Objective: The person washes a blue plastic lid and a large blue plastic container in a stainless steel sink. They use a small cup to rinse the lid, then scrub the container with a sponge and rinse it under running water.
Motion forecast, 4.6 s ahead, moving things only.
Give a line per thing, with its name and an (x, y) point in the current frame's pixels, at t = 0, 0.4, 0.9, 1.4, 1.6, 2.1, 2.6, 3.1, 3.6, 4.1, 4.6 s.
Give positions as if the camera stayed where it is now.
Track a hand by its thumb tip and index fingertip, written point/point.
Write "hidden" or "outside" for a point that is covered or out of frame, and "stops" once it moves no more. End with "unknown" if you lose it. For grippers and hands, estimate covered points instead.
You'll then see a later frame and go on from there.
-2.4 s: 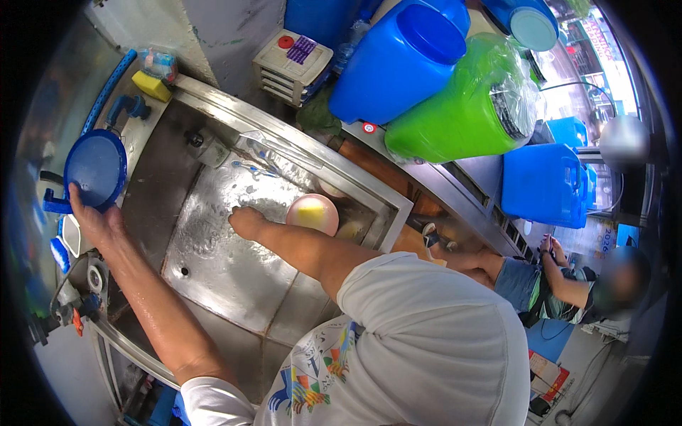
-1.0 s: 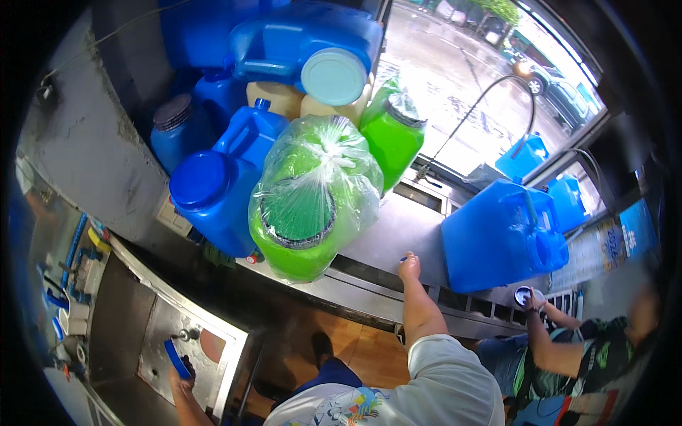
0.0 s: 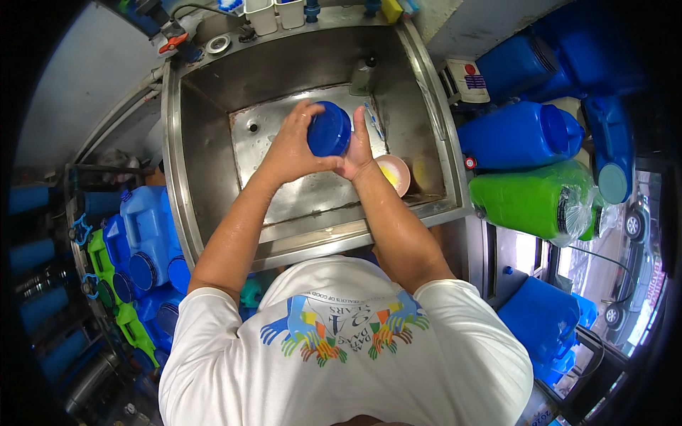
round blue plastic lid: (328, 129) (297, 128) (358, 82) hidden hidden hidden hidden hidden (365, 22) (345, 76) (355, 135)
translucent plastic inner lid cup: hidden (329, 127) (380, 111) (352, 127) (349, 129) (348, 125) (355, 136) (350, 132) (373, 110) (372, 95) outside
left hand: (336, 161)/(318, 107) (276, 121)/(305, 115) (363, 72)/(360, 61) (373, 2)/outside (371, 5)/outside (370, 9)/outside (367, 8)/outside (372, 19)/outside (371, 38)/outside (348, 98)/(351, 62) (367, 151)/(365, 123)
right hand: (358, 108)/(318, 113) (327, 124)/(337, 112) (405, 101)/(375, 94) (341, 139)/(347, 119) (337, 142)/(342, 120) (335, 138)/(341, 116) (353, 120)/(349, 123) (368, 117)/(341, 122) (375, 100)/(368, 103) (374, 79)/(362, 84) (341, 3)/outside

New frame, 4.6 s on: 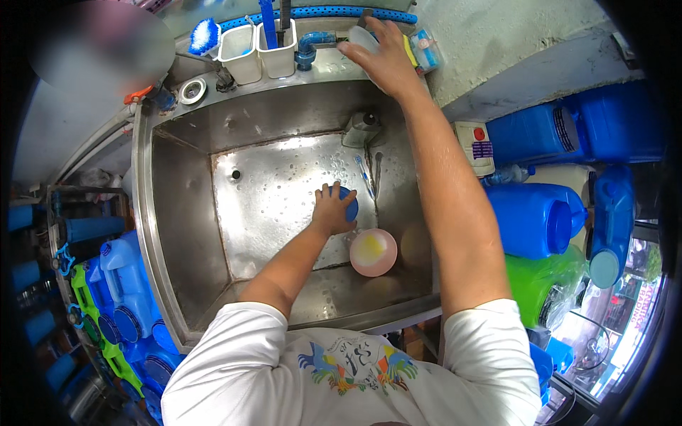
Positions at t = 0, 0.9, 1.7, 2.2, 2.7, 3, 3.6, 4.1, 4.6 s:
round blue plastic lid: (343, 203) (340, 194) (340, 190) (261, 206) (350, 245) (485, 329) (491, 340) stops
translucent plastic inner lid cup: (363, 42) (320, 54) (332, 43) (367, 185) (339, 225) (429, 293) (488, 337) hidden hidden
left hand: (355, 223)/(355, 190) (359, 214)/(354, 181) (358, 211)/(354, 178) (276, 217)/(270, 173) (316, 195)/(351, 210) (384, 248)/(387, 237) (332, 258)/(326, 252) (286, 318)/(285, 305) (185, 375)/(179, 371)
right hand: (342, 55)/(372, 26) (311, 74)/(329, 31) (315, 54)/(344, 22) (349, 183)/(360, 153) (319, 268)/(331, 236) (456, 337)/(472, 323) (473, 332)/(479, 331) (408, 333)/(406, 330) (261, 327)/(242, 307)

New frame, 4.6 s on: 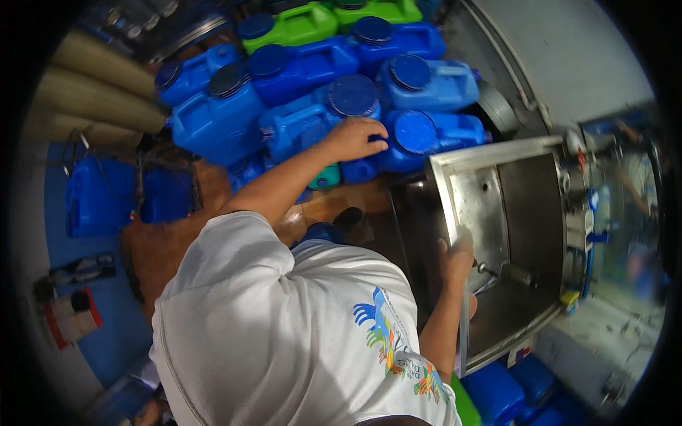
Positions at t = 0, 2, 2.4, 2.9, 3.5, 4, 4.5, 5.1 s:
large blue water container with red spigot: (314, 122) (536, 249) (488, 234) (496, 234) (511, 233) (509, 228) (502, 233) (497, 232)
large dark blue screw lid: (352, 96) (564, 281) (511, 261) (525, 263) (548, 255) (539, 253) (532, 259) (528, 256)
small blue screw cap: (265, 132) (535, 177) (480, 183) (476, 196) (474, 205) (472, 213) (452, 227) (480, 208)
purple printed plastic lid seal: (352, 98) (563, 281) (508, 268) (501, 251) (544, 233) (509, 116) (467, 122) hidden
left hand: (381, 145)/(381, 135) (548, 229)/(556, 222) (491, 233)/(495, 219) (504, 247)/(504, 228) (533, 232)/(528, 232) (497, 111)/(497, 109) (467, 121)/(466, 114) (487, 204)/(493, 190)
right hand: (442, 242)/(464, 228) (531, 295)/(533, 290) (503, 278)/(502, 278) (458, 264)/(458, 262) (517, 243)/(516, 238) (516, 245)/(525, 241) (510, 264)/(517, 262) (515, 247)/(534, 251)

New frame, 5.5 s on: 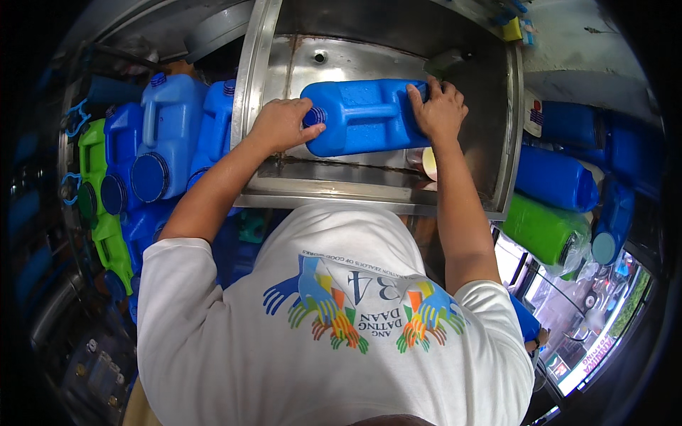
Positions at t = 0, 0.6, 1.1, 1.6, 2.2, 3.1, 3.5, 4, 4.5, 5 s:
large blue water container with red spigot: (364, 116) (367, 115) (366, 118) (352, 124) (354, 128) (349, 142) (354, 130) (360, 122) (351, 110) (381, 105)
large dark blue screw lid: (428, 102) (418, 115) (419, 114) (418, 101) (398, 98) (409, 120) (439, 96) (438, 88) (470, 7) hidden
small blue screw cap: (313, 117) (305, 94) (302, 98) (288, 66) (356, 63) (346, 75) (342, 78) (437, 82) hidden hidden
left hand: (322, 130)/(305, 112) (320, 97)/(301, 83) (312, 98)/(296, 86) (309, 73)/(288, 67) (368, 77)/(346, 64) (358, 84)/(339, 64) (353, 85)/(333, 64) (445, 91)/(434, 56) (419, 138)/(413, 126) (306, 64)/(303, 63)
right hand: (414, 90)/(433, 79) (423, 96)/(430, 82) (421, 95)/(430, 82) (400, 107)/(429, 77) (394, 121)/(401, 71) (371, 148)/(365, 113) (443, 89)/(444, 66) (450, 84)/(440, 77) (487, 18)/(483, 20) (443, 120)/(439, 121)

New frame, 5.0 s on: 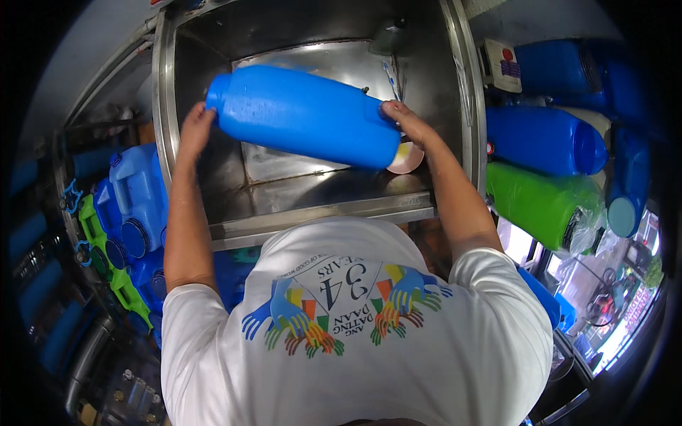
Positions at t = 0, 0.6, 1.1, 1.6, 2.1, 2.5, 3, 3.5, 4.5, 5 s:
large blue water container with red spigot: (306, 116) (289, 120) (289, 133) (286, 133) (284, 130) (287, 140) (299, 143) (310, 142) (291, 136) (291, 136)
small purple plastic spigot seal: hidden (367, 116) (358, 106) (358, 105) (360, 102) (360, 112) (346, 112) (342, 106) (152, 91) (178, 101)
small metal knife: (466, 91) (466, 91) (396, 108) (367, 113) (365, 119) (364, 101) (388, 125) (368, 145) (342, 141) (360, 143)
left hand: (215, 108)/(217, 105) (362, 126)/(368, 110) (358, 113)/(352, 97) (362, 112)/(352, 102) (362, 109)/(351, 100) (362, 122)/(352, 97) (353, 107)/(344, 104) (353, 110)/(347, 107) (142, 95)/(144, 95) (175, 118)/(176, 118)
right hand: (382, 108)/(388, 107) (445, 102)/(456, 84) (413, 126)/(407, 116) (384, 128)/(381, 124) (375, 129)/(372, 116) (379, 105)/(375, 105) (395, 138)/(394, 134) (379, 153)/(374, 143) (359, 157)/(371, 146) (381, 159)/(382, 153)

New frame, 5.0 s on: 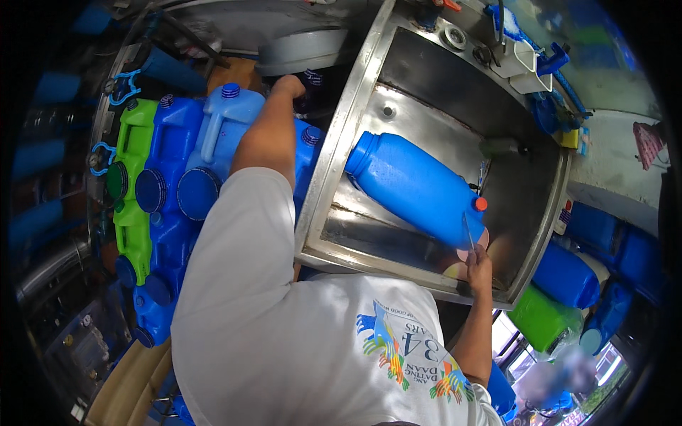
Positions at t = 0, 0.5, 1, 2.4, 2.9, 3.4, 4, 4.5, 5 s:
large blue water container with red spigot: (416, 190) (416, 190) (405, 184) (395, 190) (399, 195) (394, 189) (401, 189) stops
small metal knife: (469, 234) (552, 226) (547, 205) hidden hidden hidden hidden hidden hidden
yellow and green sponge: (472, 240) (472, 240) (472, 240) (487, 219) (461, 216) (465, 219) (463, 212) (472, 224) (481, 213)
left hand: (298, 93)/(296, 92) (370, 78)/(365, 59) (475, 214)/(479, 198) (468, 218)/(467, 197) (447, 200)/(442, 172) stops
right hand: (472, 251)/(472, 245) (545, 238)/(550, 231) (534, 221)/(536, 221) (476, 217)/(473, 207) (454, 217)/(446, 207) (460, 218)/(462, 206) (460, 212)/(461, 207) (479, 229)/(481, 224) (473, 218)/(473, 209)

